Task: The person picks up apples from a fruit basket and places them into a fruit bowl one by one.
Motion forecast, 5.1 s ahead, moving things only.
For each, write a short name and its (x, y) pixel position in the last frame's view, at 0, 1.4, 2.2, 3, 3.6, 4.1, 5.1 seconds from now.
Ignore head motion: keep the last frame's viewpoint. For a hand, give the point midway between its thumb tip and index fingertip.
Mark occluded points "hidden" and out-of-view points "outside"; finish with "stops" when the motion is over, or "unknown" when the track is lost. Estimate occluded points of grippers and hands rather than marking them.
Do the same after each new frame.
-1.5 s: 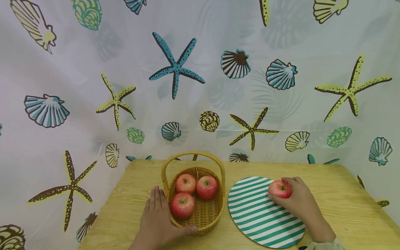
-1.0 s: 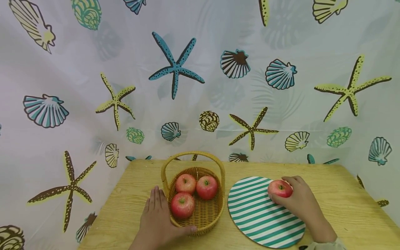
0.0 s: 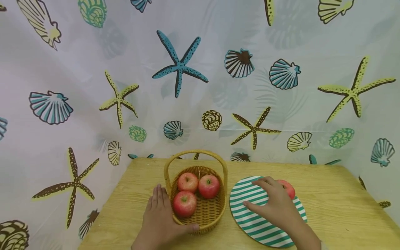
right hand: (245, 190) (204, 207) (198, 204) (194, 203) (189, 201) (187, 201) (183, 200)

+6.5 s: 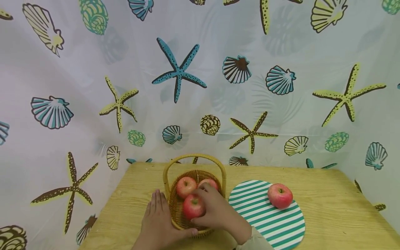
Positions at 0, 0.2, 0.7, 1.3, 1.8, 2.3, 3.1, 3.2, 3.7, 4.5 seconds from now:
red apple: (194, 207) (197, 207) (198, 207) (201, 207) (206, 206) (209, 207) (217, 205) (219, 205) (226, 202) (238, 195)
right hand: (192, 203) (195, 202) (196, 202) (199, 201) (202, 201) (205, 203) (214, 201) (216, 200) (222, 199) (233, 191)

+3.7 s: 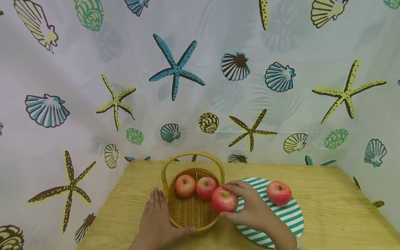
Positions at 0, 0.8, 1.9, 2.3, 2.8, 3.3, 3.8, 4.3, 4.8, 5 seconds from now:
red apple: (224, 200) (237, 193) (245, 191) stops
right hand: (221, 197) (232, 189) (240, 185) (241, 185) (242, 185) (242, 186) (242, 188) (242, 187) (242, 185) (238, 184)

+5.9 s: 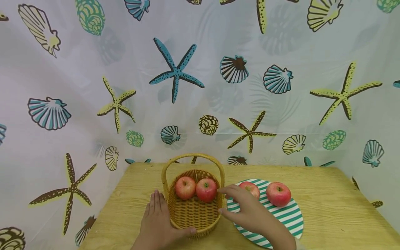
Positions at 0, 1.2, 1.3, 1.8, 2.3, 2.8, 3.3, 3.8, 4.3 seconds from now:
red apple: (206, 190) (206, 190) (206, 190) (206, 190) (206, 190) (205, 190) (205, 192) (202, 201) (200, 202)
right hand: (217, 198) (197, 197) (197, 196) (196, 194) (196, 190) (197, 188) (199, 189) (196, 199) (197, 198)

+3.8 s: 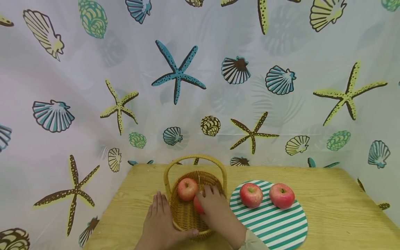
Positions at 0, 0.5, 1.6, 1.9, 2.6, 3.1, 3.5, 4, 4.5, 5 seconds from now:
red apple: (204, 202) (203, 203) (200, 207) (200, 206) (200, 206) (205, 209) (211, 210) (222, 211) (230, 214) (239, 217)
right hand: (199, 201) (199, 199) (196, 203) (196, 203) (196, 203) (201, 206) (206, 207) (216, 207) (222, 211) (230, 212)

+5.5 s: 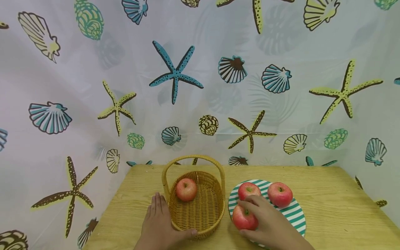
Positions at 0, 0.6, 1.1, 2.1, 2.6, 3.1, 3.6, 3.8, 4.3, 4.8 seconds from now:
red apple: (245, 217) (255, 219) (262, 219) (274, 218) (279, 217) (282, 217) stops
right hand: (236, 214) (246, 215) (253, 215) (264, 214) (269, 212) (271, 212) (274, 212) stops

